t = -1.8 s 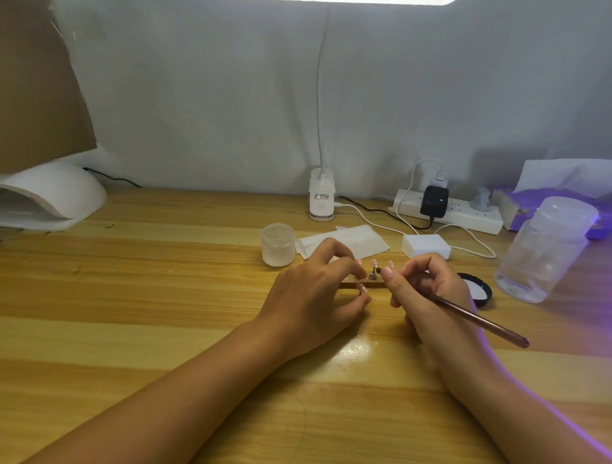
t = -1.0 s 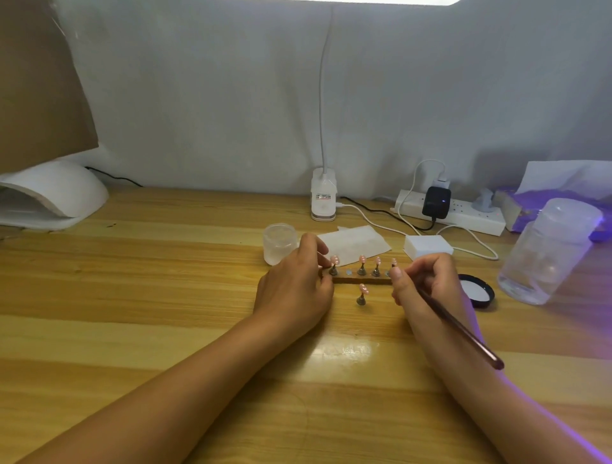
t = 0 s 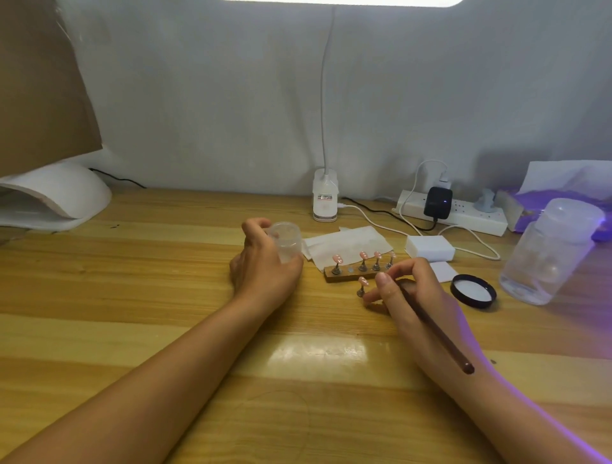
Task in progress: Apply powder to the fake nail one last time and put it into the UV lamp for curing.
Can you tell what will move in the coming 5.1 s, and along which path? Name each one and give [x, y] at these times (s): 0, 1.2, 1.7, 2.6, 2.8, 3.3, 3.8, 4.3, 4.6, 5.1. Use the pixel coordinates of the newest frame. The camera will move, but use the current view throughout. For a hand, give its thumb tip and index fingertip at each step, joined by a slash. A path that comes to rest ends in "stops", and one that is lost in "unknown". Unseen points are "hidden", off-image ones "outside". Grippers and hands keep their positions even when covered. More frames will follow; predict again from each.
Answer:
rose-gold nail brush: [428, 322] [437, 302] [459, 310] [460, 301] [461, 303] [445, 305] [466, 303] [462, 304] [450, 307] [453, 310]
small frosted jar: [284, 242] [363, 278] [275, 239] [279, 247] stops
left hand: [299, 245]/[269, 219] [371, 301]/[359, 246] [293, 243]/[256, 227] [369, 291]/[366, 281] [366, 290]/[364, 286] [368, 297]/[364, 289] [366, 294]/[365, 290] [366, 295]/[365, 291] [367, 296]/[364, 291] [362, 296]/[364, 293]
right hand: [386, 272]/[386, 275] [380, 270]/[398, 279] [393, 261]/[396, 274] [395, 263]/[401, 265] [392, 276]/[401, 282] [381, 275]/[392, 286] [395, 273]/[405, 283] [393, 276]/[406, 285] [383, 286]/[395, 289] [385, 268]/[386, 273]

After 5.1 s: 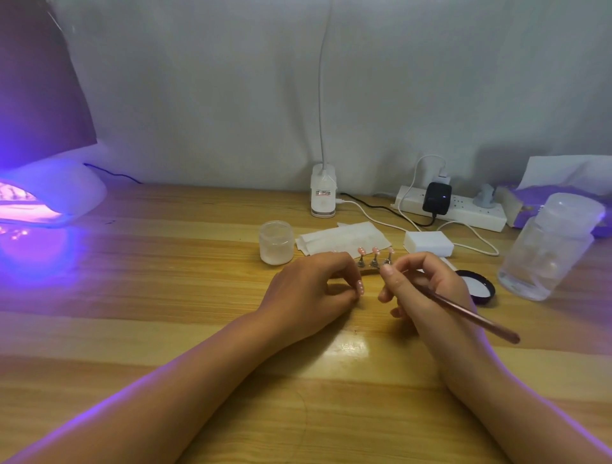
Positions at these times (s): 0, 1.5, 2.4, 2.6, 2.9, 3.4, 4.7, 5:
right hand: [384, 263]/[384, 268] [380, 286]/[393, 288] [373, 275]/[388, 283] [378, 285]/[391, 288] [376, 273]/[391, 282] [377, 275]/[392, 283] [377, 284]/[388, 289] [383, 276]/[394, 284]

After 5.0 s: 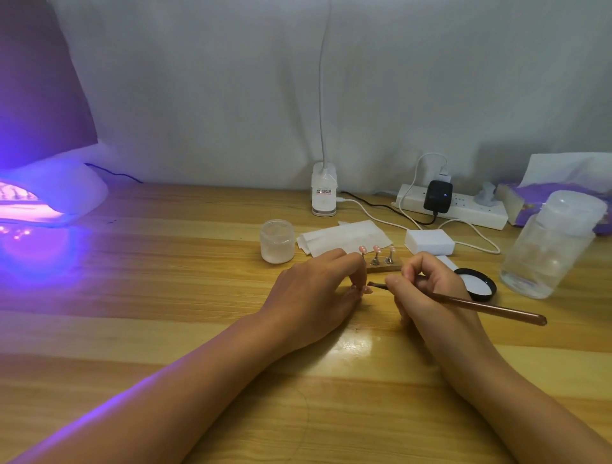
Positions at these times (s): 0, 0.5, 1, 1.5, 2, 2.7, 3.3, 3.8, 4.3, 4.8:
rose-gold nail brush: [457, 302] [446, 295] [448, 299] [449, 303] [446, 306] [451, 304] [450, 306] [404, 309] [410, 310] [409, 311]
pink fake nail on metal stand: [366, 290] [367, 292] [367, 290] [366, 288] [366, 287] [364, 285] [364, 284] [366, 279] [373, 276] [372, 279]
left hand: [367, 292]/[366, 285] [362, 290]/[365, 284] [362, 290]/[366, 284] [364, 293]/[364, 285] [363, 292]/[364, 286] [362, 292]/[363, 286] [364, 290]/[365, 284] [364, 288]/[365, 279] [353, 267]/[350, 251] [344, 272]/[337, 251]
right hand: [384, 274]/[395, 282] [384, 285]/[396, 287] [383, 284]/[395, 287] [379, 279]/[390, 285] [375, 276]/[388, 284] [378, 284]/[390, 290] [380, 284]/[393, 291] [358, 291]/[372, 253] [368, 281]/[382, 251] [366, 284]/[379, 253]

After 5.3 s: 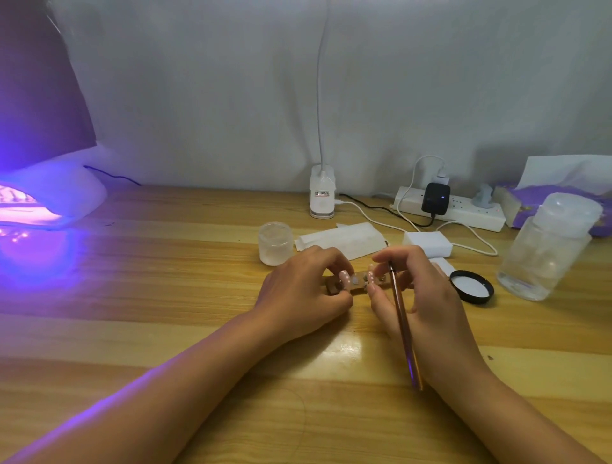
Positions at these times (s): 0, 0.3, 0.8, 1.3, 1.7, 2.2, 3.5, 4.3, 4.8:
rose-gold nail brush: [403, 316] [400, 318] [397, 318] [399, 311] [401, 311] [402, 313] [399, 324] [412, 316] [415, 282]
wooden nail stand holder: [361, 284] [376, 290] [375, 290] [375, 290] [373, 290] [358, 272] stops
small frosted jar: [275, 244] [275, 244] [275, 244] [275, 244] [275, 244] [275, 244] [285, 242] [337, 260] [353, 273]
pink fake nail on metal stand: [370, 281] [369, 283] [369, 284] [369, 286] [366, 286] [350, 267] [342, 257] stops
pink fake nail on metal stand: [372, 276] [379, 285] [378, 285] [382, 282] [380, 282] [375, 283] [367, 294] stops
left hand: [353, 288]/[355, 270] [359, 302]/[366, 281] [362, 303]/[365, 281] [363, 303]/[365, 281] [361, 299]/[362, 281] [344, 277]/[342, 252] [299, 250]/[268, 216] [357, 281]/[332, 228] [367, 299]/[353, 237]
right hand: [362, 288]/[372, 259] [363, 292]/[369, 258] [365, 294]/[368, 261] [376, 294]/[377, 254] [375, 287]/[378, 255] [372, 290]/[379, 257] [360, 300]/[378, 276] [369, 281]/[367, 267] [370, 278]/[374, 272]

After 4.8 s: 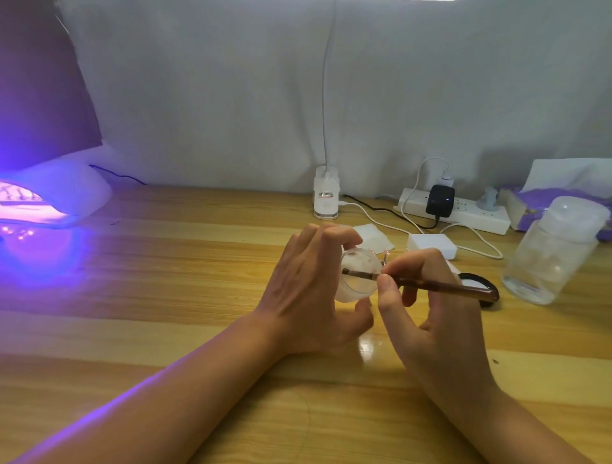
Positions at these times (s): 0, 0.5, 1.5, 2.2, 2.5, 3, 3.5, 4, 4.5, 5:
rose-gold nail brush: [421, 284] [428, 284] [466, 308] [468, 307] [464, 309] [466, 305] [458, 308] [455, 312] [458, 308] [463, 309]
small frosted jar: [358, 275] [358, 273] [291, 242] [286, 245] stops
left hand: [371, 301]/[357, 239] [370, 297]/[354, 237] [314, 244]/[290, 213] [377, 299]/[373, 293] [374, 300]/[370, 293] [368, 299]/[373, 295] [366, 300]/[372, 296] [366, 301]/[368, 295] stops
right hand: [374, 280]/[379, 274] [381, 274]/[386, 273] [390, 266]/[392, 269] [396, 273]/[399, 276] [392, 262]/[392, 270] [391, 274]/[398, 286] [382, 289]/[393, 295] [376, 284]/[388, 288] [378, 279]/[393, 286] [385, 279]/[397, 285]

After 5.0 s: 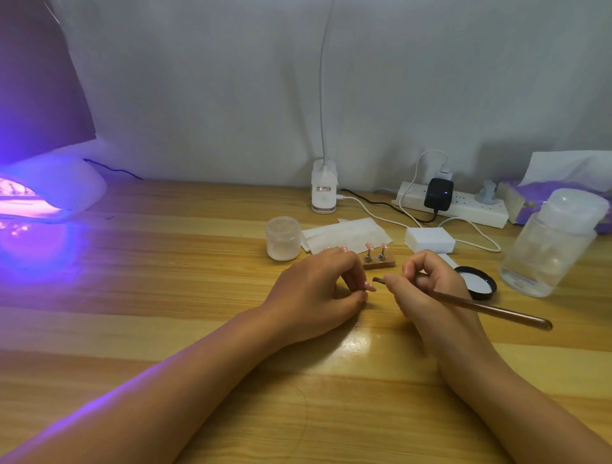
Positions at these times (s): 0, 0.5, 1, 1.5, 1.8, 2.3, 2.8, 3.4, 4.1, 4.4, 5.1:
rose-gold nail brush: [462, 302] [452, 305] [462, 303] [452, 302] [464, 303] [456, 303] [464, 283] [459, 289] [471, 290] [466, 297] [457, 298]
right hand: [383, 273]/[396, 278] [375, 279]/[386, 283] [380, 272]/[390, 281] [378, 283]/[390, 287] [383, 273]/[393, 282] [380, 268]/[388, 268] [404, 245]/[391, 281] [402, 250]/[389, 277] [415, 247]/[395, 273] [388, 269]/[397, 275] [383, 268]/[393, 280]

